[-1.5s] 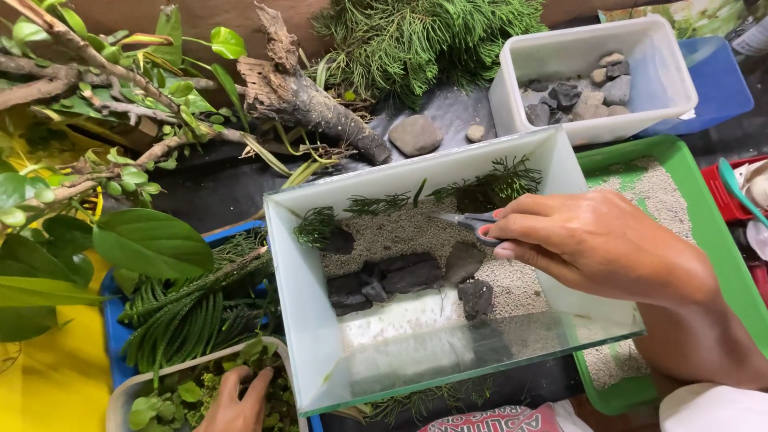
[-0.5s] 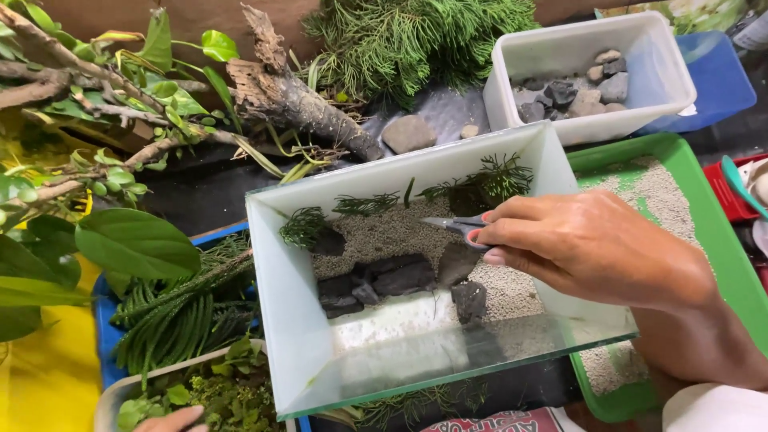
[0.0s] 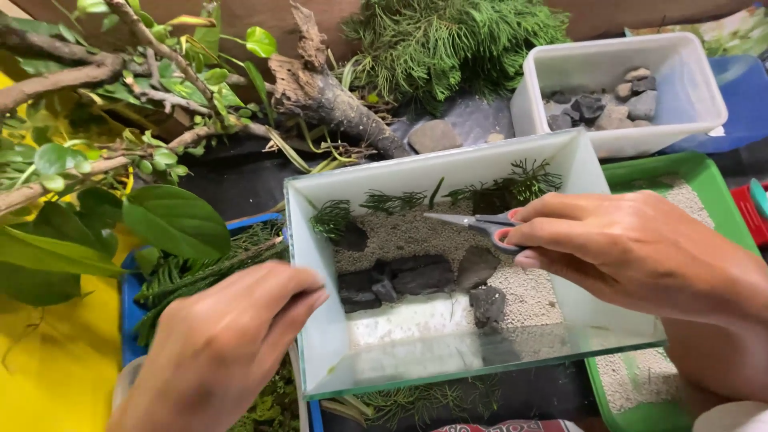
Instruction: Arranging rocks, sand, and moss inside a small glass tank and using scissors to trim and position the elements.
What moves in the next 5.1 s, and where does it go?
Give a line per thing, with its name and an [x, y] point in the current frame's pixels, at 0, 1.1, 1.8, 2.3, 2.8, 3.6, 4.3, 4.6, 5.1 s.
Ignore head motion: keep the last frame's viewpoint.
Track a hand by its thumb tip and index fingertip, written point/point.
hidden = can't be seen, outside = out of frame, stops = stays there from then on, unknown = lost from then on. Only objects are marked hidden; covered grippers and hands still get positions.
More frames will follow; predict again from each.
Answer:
scissors with gray and red handles: [482, 223] [466, 154] [451, 174] [472, 214] [456, 255] [428, 251] [408, 247] [407, 239] [406, 236]
left hand: [319, 301]/[315, 289] [455, 169]/[441, 178] [433, 210]/[438, 199] [340, 248]/[362, 247] [356, 238]/[372, 241] [349, 256]/[360, 257] [354, 238]/[360, 257] [354, 236]/[359, 254] [348, 239]/[357, 253]
right hand: [528, 260]/[505, 243] [462, 196]/[465, 180] [458, 212]/[449, 194] [524, 244]/[491, 235] [478, 282]/[497, 278] [477, 263]/[457, 273] [444, 256]/[425, 262] [444, 253]/[429, 255] [440, 252]/[429, 255]

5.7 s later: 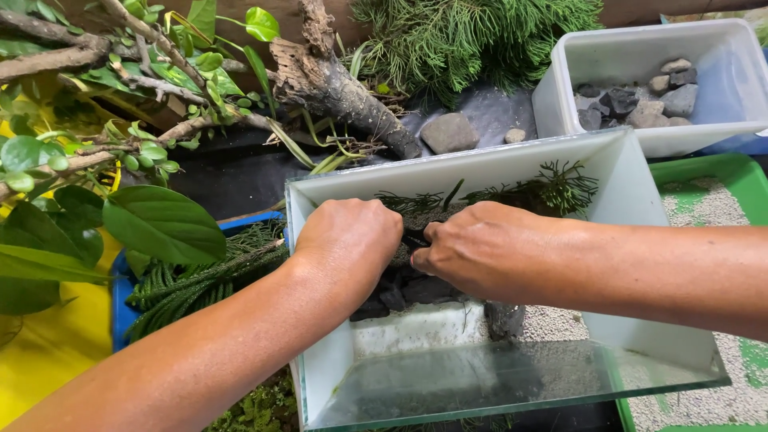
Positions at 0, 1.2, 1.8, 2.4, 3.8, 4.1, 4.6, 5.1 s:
scissors with gray and red handles: [415, 241] [408, 226] stops
right hand: [447, 257]/[436, 259] [424, 248]/[433, 256] [430, 243]/[431, 252] stops

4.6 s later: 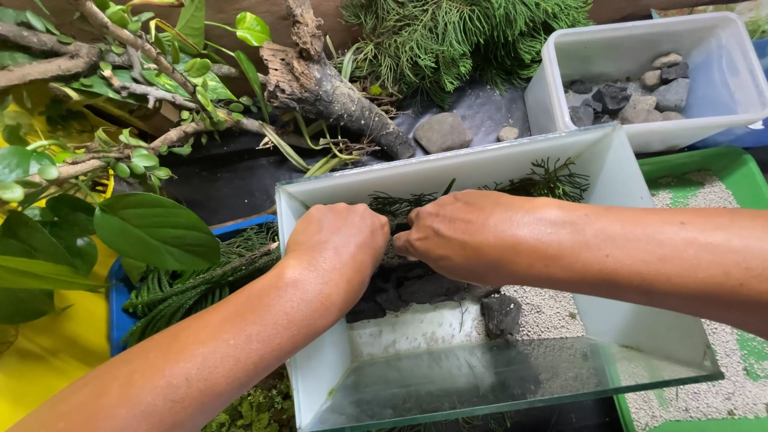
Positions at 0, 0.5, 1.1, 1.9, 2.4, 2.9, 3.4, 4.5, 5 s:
left hand: [344, 245]/[352, 264] [345, 248]/[352, 265] [344, 248]/[352, 265] [345, 229]/[365, 224] [322, 254]/[349, 244] [321, 252]/[347, 248] [336, 276]/[351, 294] [341, 270]/[344, 276] [338, 270]/[341, 277]
right hand: [424, 241]/[424, 256] [421, 241]/[420, 256] [412, 243]/[421, 258] [419, 248]/[423, 261] [432, 254]/[423, 267] [436, 248]/[419, 255] [437, 248]/[422, 257] [426, 246]/[417, 257] [422, 249]/[420, 256]

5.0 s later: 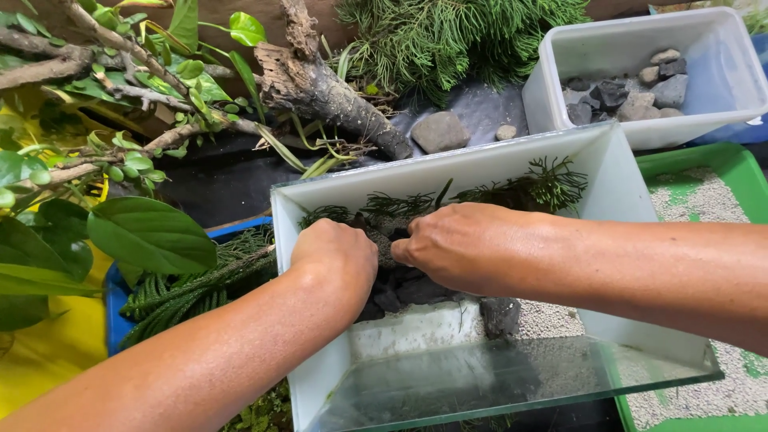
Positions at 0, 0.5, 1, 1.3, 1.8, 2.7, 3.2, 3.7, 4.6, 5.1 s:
scissors with gray and red handles: [400, 235] [399, 235] [408, 232] hidden hidden [440, 242] [533, 229] [639, 303] [641, 248] [603, 237]
left hand: [337, 271]/[340, 278] [336, 271]/[342, 277] [339, 272]/[342, 278] [339, 270]/[343, 275] [339, 269]/[346, 275] [246, 336]/[284, 275] outside/[474, 404] outside outside outside
right hand: [421, 249]/[418, 257] [419, 246]/[420, 257] [429, 247]/[430, 259] [431, 253]/[431, 267] [420, 254]/[425, 258] [473, 276]/[493, 274] [634, 293]/[580, 249] outside/[727, 362] outside/[705, 280] [714, 296]/[648, 263]

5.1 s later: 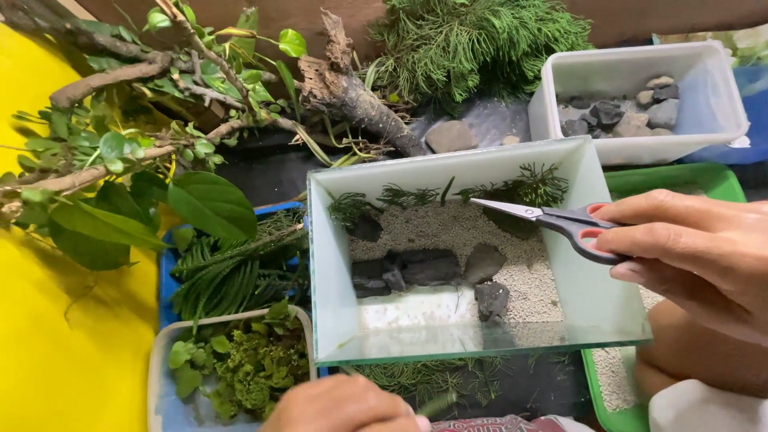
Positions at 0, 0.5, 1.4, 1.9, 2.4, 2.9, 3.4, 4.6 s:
scissors with gray and red handles: [558, 221] [490, 228] [407, 254] [402, 253] [395, 256] [391, 259] [391, 259] [396, 285]
left hand: outside/[426, 431] [336, 268]/[354, 274] [350, 248]/[351, 265] [347, 244]/[349, 269] [349, 242]/[352, 264] [346, 248]/[350, 268] [349, 249]/[353, 266] [352, 286]/[360, 288]
right hand: [633, 267]/[589, 242] [527, 274]/[515, 246] [436, 267]/[448, 268] [432, 259]/[432, 265] [418, 258]/[419, 265] [419, 265]/[411, 266] [416, 268]/[411, 269] [422, 304]/[428, 303]

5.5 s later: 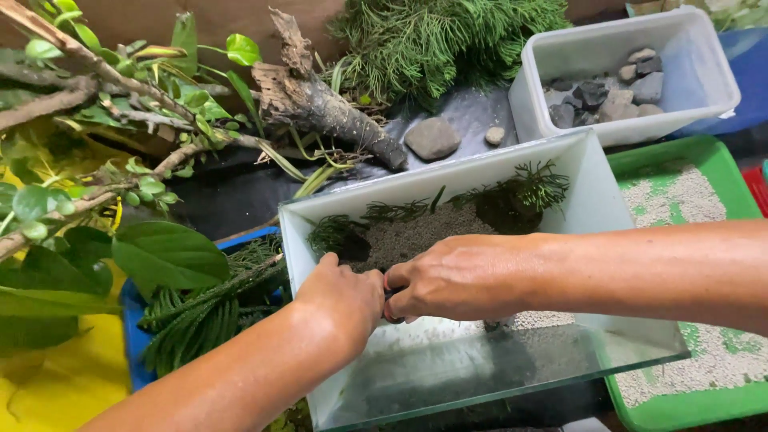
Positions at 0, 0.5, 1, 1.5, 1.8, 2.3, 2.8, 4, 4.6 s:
scissors with gray and red handles: [390, 301] [387, 291] [376, 288] [377, 285] [380, 285] [379, 270] [369, 273] [376, 281] [378, 288]
left hand: [354, 325]/[366, 306] [345, 321]/[362, 295] [339, 365]/[354, 349] [344, 371]/[351, 356] [343, 359]/[346, 351] [320, 326]/[335, 326] [313, 319]/[325, 320] [319, 317]/[333, 321] [342, 349]/[352, 338]
right hand: [424, 303]/[406, 316] [405, 304]/[400, 305] [407, 304]/[394, 302] [407, 303]/[394, 301] [408, 303]/[397, 301] [422, 281]/[419, 290] [391, 301]/[393, 296] [391, 307]/[402, 311] [404, 310]/[417, 310]

